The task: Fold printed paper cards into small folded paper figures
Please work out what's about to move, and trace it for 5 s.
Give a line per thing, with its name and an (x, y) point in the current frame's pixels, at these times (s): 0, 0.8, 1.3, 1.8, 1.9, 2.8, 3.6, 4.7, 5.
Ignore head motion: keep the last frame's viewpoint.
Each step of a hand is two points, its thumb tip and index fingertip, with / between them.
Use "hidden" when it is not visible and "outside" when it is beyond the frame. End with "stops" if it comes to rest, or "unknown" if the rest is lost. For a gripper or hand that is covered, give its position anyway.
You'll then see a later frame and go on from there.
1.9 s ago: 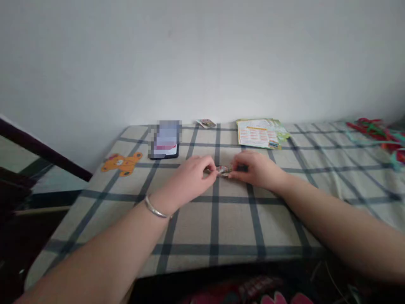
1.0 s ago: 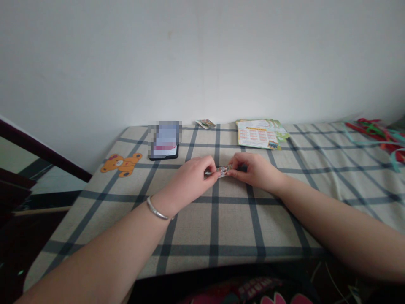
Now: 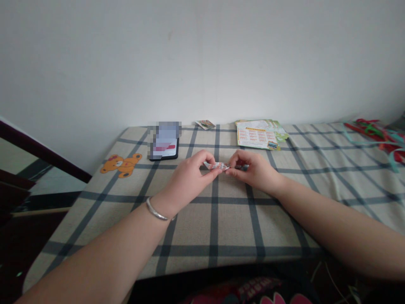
small folded paper figure: (220, 167) (221, 167) (222, 168) (220, 167) (220, 167) (222, 171) (222, 175) (220, 170) (220, 169)
left hand: (219, 168)/(213, 167) (220, 174)/(220, 165) (221, 174)/(219, 167) (220, 171)/(218, 163) (220, 171)/(219, 156) (220, 175)/(217, 178) (220, 175)/(216, 184) (210, 169)/(214, 177) (209, 168)/(216, 174)
right hand: (226, 172)/(233, 171) (231, 170)/(234, 171) (227, 175)/(233, 173) (226, 170)/(229, 170) (226, 170)/(228, 170) (224, 174)/(226, 172) (223, 175)/(230, 181) (230, 172)/(230, 177) (230, 171)/(231, 177)

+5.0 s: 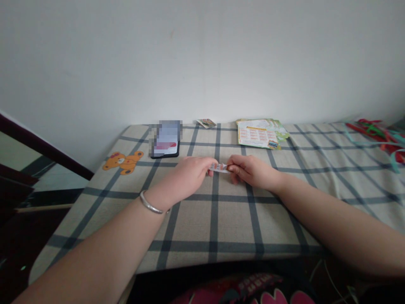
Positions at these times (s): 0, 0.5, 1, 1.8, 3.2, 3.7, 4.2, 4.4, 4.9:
small folded paper figure: (220, 167) (223, 169) (222, 167) (220, 157) (202, 131) (194, 126) stops
left hand: (210, 166)/(216, 172) (220, 171)/(217, 175) (215, 168)/(216, 172) (210, 162)/(218, 155) (204, 164)/(208, 163) (206, 164)/(208, 168) stops
right hand: (230, 169)/(231, 175) (225, 175)/(226, 174) (230, 171)/(230, 172) (236, 158)/(233, 156) (211, 135)/(211, 136) (204, 127)/(204, 130) (231, 142)/(229, 137) (242, 147)/(243, 137) (245, 143)/(246, 142)

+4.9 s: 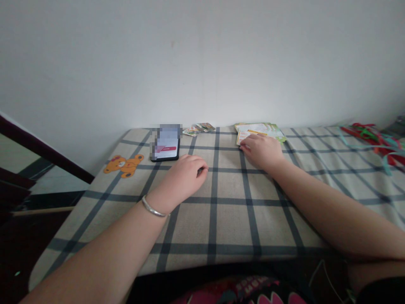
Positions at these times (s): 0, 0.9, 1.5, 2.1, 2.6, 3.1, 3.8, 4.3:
green printed calendar card: (254, 139) (230, 156) (227, 162) (223, 167) (219, 187) (218, 186) (217, 179) (217, 178)
left hand: (205, 169)/(208, 171) (208, 177)/(211, 157) (210, 178)/(212, 176) (217, 180)/(214, 185) (205, 174)/(205, 166) (201, 176)/(199, 173) (208, 179)/(202, 171) (207, 179)/(199, 172)
right hand: (242, 146)/(244, 146) (238, 171)/(235, 172) (242, 174)/(240, 175) (235, 182)/(232, 183) (234, 202)/(230, 205) (225, 188)/(223, 189) (222, 173)/(221, 174) (225, 175)/(223, 168)

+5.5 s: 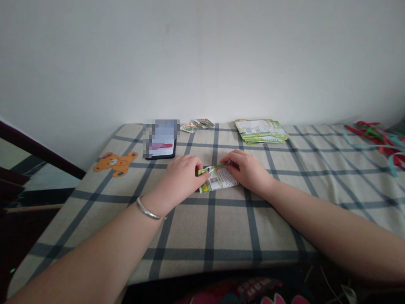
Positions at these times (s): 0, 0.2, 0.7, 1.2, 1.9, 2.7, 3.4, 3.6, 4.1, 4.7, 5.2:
green printed calendar card: (217, 178) (218, 178) (217, 172) (217, 168) (218, 170) (222, 171) (222, 171) (219, 170) (217, 167) (220, 172) (218, 176)
left hand: (208, 173)/(199, 173) (207, 173)/(202, 172) (205, 165)/(210, 161) (205, 159)/(209, 153) (211, 160)/(209, 157) (208, 159)/(215, 158) (214, 164)/(213, 159) (210, 160)/(211, 156) (207, 158)/(209, 154) (209, 164)/(211, 162) (213, 165)/(215, 165)
right hand: (228, 166)/(221, 165) (229, 166)/(222, 164) (228, 169)/(225, 156) (230, 163)/(227, 156) (230, 162)/(228, 157) (228, 161)/(228, 158) (232, 159)/(234, 160) (231, 160)/(232, 160) (231, 159)/(232, 157) (228, 162)/(226, 155) (226, 163)/(228, 161)

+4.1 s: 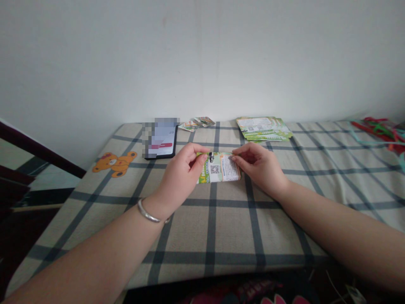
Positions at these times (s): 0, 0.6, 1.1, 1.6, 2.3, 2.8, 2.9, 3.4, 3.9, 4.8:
green printed calendar card: (218, 167) (221, 172) (218, 176) (218, 177) (222, 164) (219, 167) (220, 167) (223, 169) (220, 169) (218, 173)
left hand: (206, 157)/(209, 153) (209, 163)/(211, 162) (213, 165)/(215, 165) (213, 165)/(219, 161) (211, 161)/(213, 150) (209, 158)/(209, 153) (208, 158)/(209, 154) (212, 160)/(209, 158) (210, 160)/(207, 159) (208, 164)/(206, 166)
right hand: (232, 158)/(233, 156) (229, 162)/(227, 154) (227, 163)/(229, 161) (230, 161)/(227, 159) (237, 152)/(234, 148) (228, 159)/(230, 155) (228, 158)/(232, 155) (233, 155)/(235, 155) (233, 156)/(232, 156) (230, 162)/(228, 164)

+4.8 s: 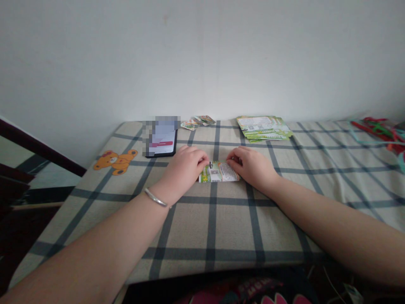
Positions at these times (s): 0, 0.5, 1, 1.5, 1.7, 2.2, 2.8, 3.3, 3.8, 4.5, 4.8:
green printed calendar card: (219, 171) (220, 172) (221, 172) (217, 173) (217, 170) (217, 166) (217, 166) (218, 163) (218, 164) (222, 164) (222, 165)
left hand: (208, 162)/(206, 164) (207, 165)/(207, 164) (216, 183)/(209, 171) (210, 185)/(207, 174) (209, 181)/(209, 170) (210, 177)/(212, 167) (204, 177)/(210, 173) (207, 176)/(217, 170) (207, 179)/(215, 174) (214, 171)/(215, 155) (212, 168)/(214, 150)
right hand: (230, 160)/(229, 162) (233, 160)/(233, 162) (233, 160)/(233, 162) (225, 185)/(220, 179) (226, 180)/(222, 177) (226, 178)/(221, 175) (225, 177)/(220, 176) (227, 174)/(222, 174) (229, 171)/(234, 167) (229, 161)/(232, 154) (233, 156)/(236, 159)

